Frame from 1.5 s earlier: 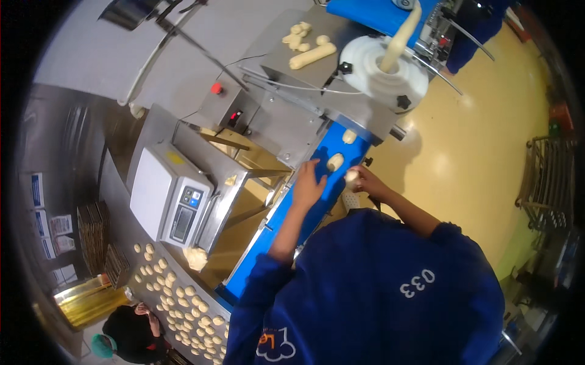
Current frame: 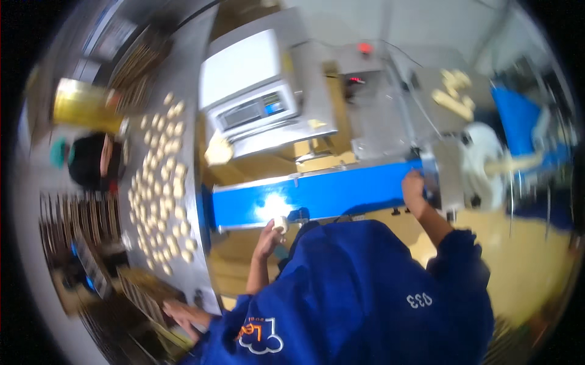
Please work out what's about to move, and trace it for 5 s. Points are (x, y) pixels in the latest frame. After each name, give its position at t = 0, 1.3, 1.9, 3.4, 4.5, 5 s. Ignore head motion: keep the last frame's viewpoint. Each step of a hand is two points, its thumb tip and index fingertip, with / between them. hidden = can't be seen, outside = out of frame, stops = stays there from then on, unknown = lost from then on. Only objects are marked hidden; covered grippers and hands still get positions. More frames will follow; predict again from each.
dough piece: hidden (133, 152) (145, 162) hidden hidden hidden
dough piece: (281, 224) (171, 273) (154, 256) hidden hidden hidden
dough piece: hidden hidden hidden (400, 184) (406, 239) hidden
dough piece: hidden hidden hidden (424, 183) (406, 183) (318, 209)
left hand: (280, 229)/(282, 218) (172, 267)/(160, 273) (148, 255)/(149, 251) (281, 168)/(283, 189) (403, 190)/(403, 176) (318, 216)/(320, 207)
right hand: (411, 181)/(413, 175) (127, 153)/(131, 153) (145, 155)/(147, 157) (365, 195)/(361, 183) (407, 238)/(410, 233) (408, 180)/(413, 170)

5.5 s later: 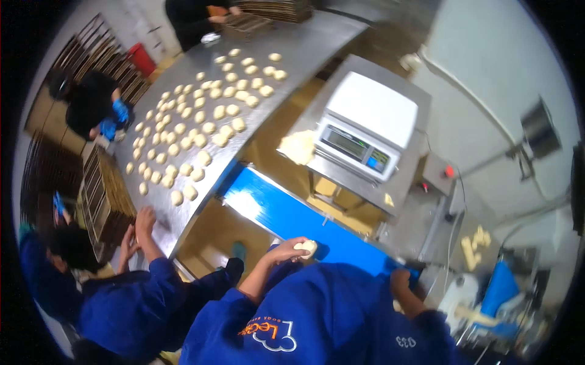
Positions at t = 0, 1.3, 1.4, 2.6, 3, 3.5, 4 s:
dough piece: (306, 247) (168, 146) (170, 132) hidden hidden hidden hidden
dough piece: hidden hidden hidden (402, 281) (402, 281) (399, 282) (381, 303)
left hand: (308, 251)/(310, 245) (179, 153)/(181, 149) (180, 139)/(181, 135) (224, 94)/(241, 95) (297, 194)/(303, 197) (359, 254)/(363, 251) (387, 282)/(392, 273)
right hand: (395, 279)/(396, 280) (252, 34)/(254, 39) (257, 44)/(260, 48) (281, 222)/(284, 216) (373, 261)/(390, 261) (386, 275)/(397, 272) (381, 298)/(376, 291)

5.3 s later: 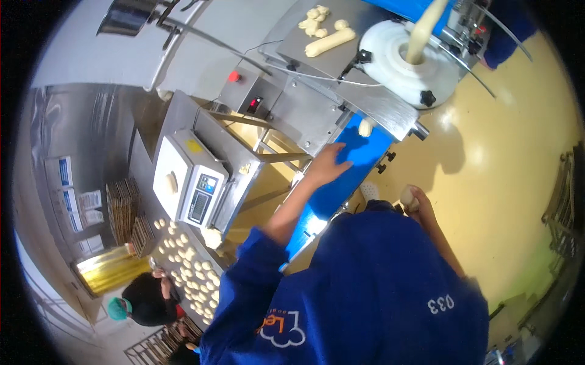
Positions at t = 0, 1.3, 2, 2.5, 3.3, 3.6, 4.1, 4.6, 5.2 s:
dough piece: (408, 196) (337, 183) (240, 333) (250, 326) hidden hidden hidden hidden hidden
dough piece: (171, 182) (173, 190) (233, 360) (260, 329) hidden hidden hidden hidden hidden
dough piece: (366, 127) hidden outside hidden hidden hidden hidden hidden hidden
dough piece: hidden hidden hidden hidden (322, 182) (322, 182) (376, 173) (371, 170) (365, 166)
dough piece: hidden hidden hidden hidden (347, 155) (347, 155) (354, 156) (148, 200) (161, 186)
dough piece: hidden hidden hidden hidden (359, 130) (359, 130) (359, 130) (350, 139) hidden
left hand: (350, 164)/(343, 144) (175, 185)/(180, 185) (234, 354)/(236, 352) (266, 326)/(264, 329) (208, 307)/(203, 322) (203, 256)/(186, 259) (355, 166)/(354, 149) (159, 199)/(135, 194) (345, 153)/(345, 140)
right hand: (414, 189)/(408, 186) (337, 163)/(335, 167) (239, 318)/(244, 317) (258, 314)/(253, 316) (293, 220)/(285, 214) (344, 181)/(328, 176) (383, 161)/(374, 157) (351, 148)/(355, 129) (370, 169)/(357, 162)

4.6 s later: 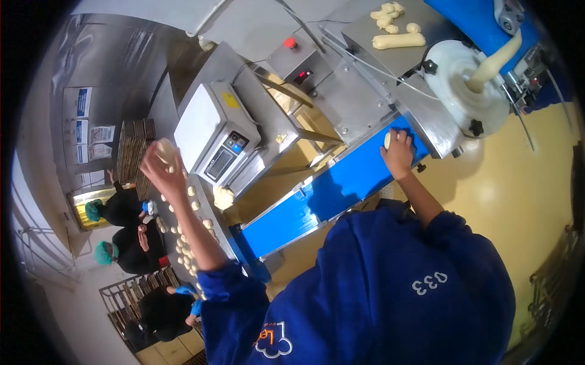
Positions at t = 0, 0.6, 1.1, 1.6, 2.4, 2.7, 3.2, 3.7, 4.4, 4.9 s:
dough piece: (405, 176) (403, 171) (410, 192) (342, 181) (261, 228) (238, 227) (197, 243) (167, 212) hidden hidden
dough piece: (165, 151) (181, 138) (181, 138) (181, 138) (154, 220) (159, 224) hidden hidden hidden hidden
dough piece: (388, 140) hidden hidden hidden hidden hidden hidden (174, 210) hidden hidden
dough piece: hidden (412, 137) (394, 144) (173, 161) hidden hidden (178, 277) (178, 277) hidden hidden
left hand: (178, 152)/(153, 142) (380, 151)/(383, 139) (390, 152)/(391, 141) (188, 146)/(177, 148) (155, 221)/(155, 217) (160, 222)/(159, 224) (176, 280)/(183, 290) (205, 286)/(203, 292) (190, 260)/(186, 259) (217, 232)/(213, 226)
right hand: (384, 148)/(393, 130) (402, 175)/(390, 164) (421, 190)/(406, 184) (362, 164)/(350, 163) (264, 204)/(271, 199) (246, 211)/(253, 206) (202, 225)/(207, 227) (164, 206)/(167, 204) (313, 228)/(315, 225) (372, 159)/(384, 156)

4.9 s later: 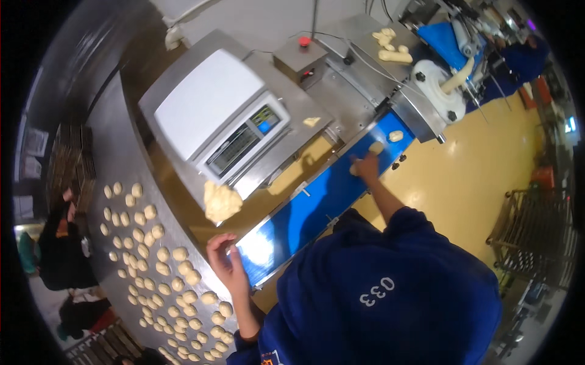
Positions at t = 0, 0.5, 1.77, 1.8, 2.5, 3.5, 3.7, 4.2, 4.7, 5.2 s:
dough piece: (355, 169) (370, 154) (319, 186) (308, 199) (228, 343) (239, 352) (215, 345) (169, 342) hidden hidden
dough piece: (376, 148) (396, 139) (393, 148) (388, 151) (279, 248) hidden hidden hidden hidden hidden
dough piece: (396, 136) hidden (366, 147) (360, 149) (273, 222) (116, 267) (127, 258) hidden hidden hidden
dough piece: hidden hidden hidden hidden hidden hidden hidden hidden (360, 165) (378, 161)
left hand: (234, 245)/(227, 237) (374, 161)/(372, 144) (324, 189)/(319, 181) (311, 200)/(305, 190) (225, 343)/(227, 343) (230, 358)/(229, 360) (207, 353)/(204, 348) (160, 343)/(171, 344) (194, 278)/(179, 288) (350, 190)/(348, 175)
right hand: (356, 158)/(367, 154) (386, 150)/(384, 141) (374, 143)/(361, 145) (368, 142)/(354, 144) (267, 229)/(263, 230) (105, 272)/(111, 262) (124, 263)/(128, 255) (227, 247)/(228, 246) (307, 232)/(300, 227) (363, 171)/(362, 160)

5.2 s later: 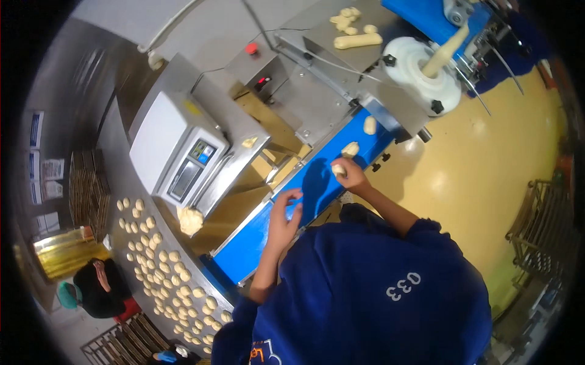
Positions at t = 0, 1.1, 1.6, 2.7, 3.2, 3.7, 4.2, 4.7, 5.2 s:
dough piece: (339, 170) (357, 152) (406, 183) (289, 191) (119, 214) (131, 183) stops
dough piece: (350, 150) (350, 150) (350, 150) (143, 148) (182, 313) (159, 306) (132, 253) hidden hidden
dough piece: hidden (374, 123) (367, 126) hidden (179, 323) (156, 317) hidden hidden hidden
left hand: (300, 206)/(296, 192) (233, 129)/(214, 116) (371, 132)/(359, 121) (146, 145)/(152, 146) (177, 317)/(177, 311) (156, 309)/(157, 306) (123, 256)/(132, 258) (113, 258)/(114, 250) (182, 257)/(184, 246)
right hand: (335, 176)/(334, 164) (353, 147)/(349, 147) (408, 178)/(399, 177) (283, 181)/(278, 186) (115, 213)/(111, 209) (121, 181)/(114, 168) (164, 234)/(166, 229) (208, 252)/(210, 247) (322, 183)/(313, 174)

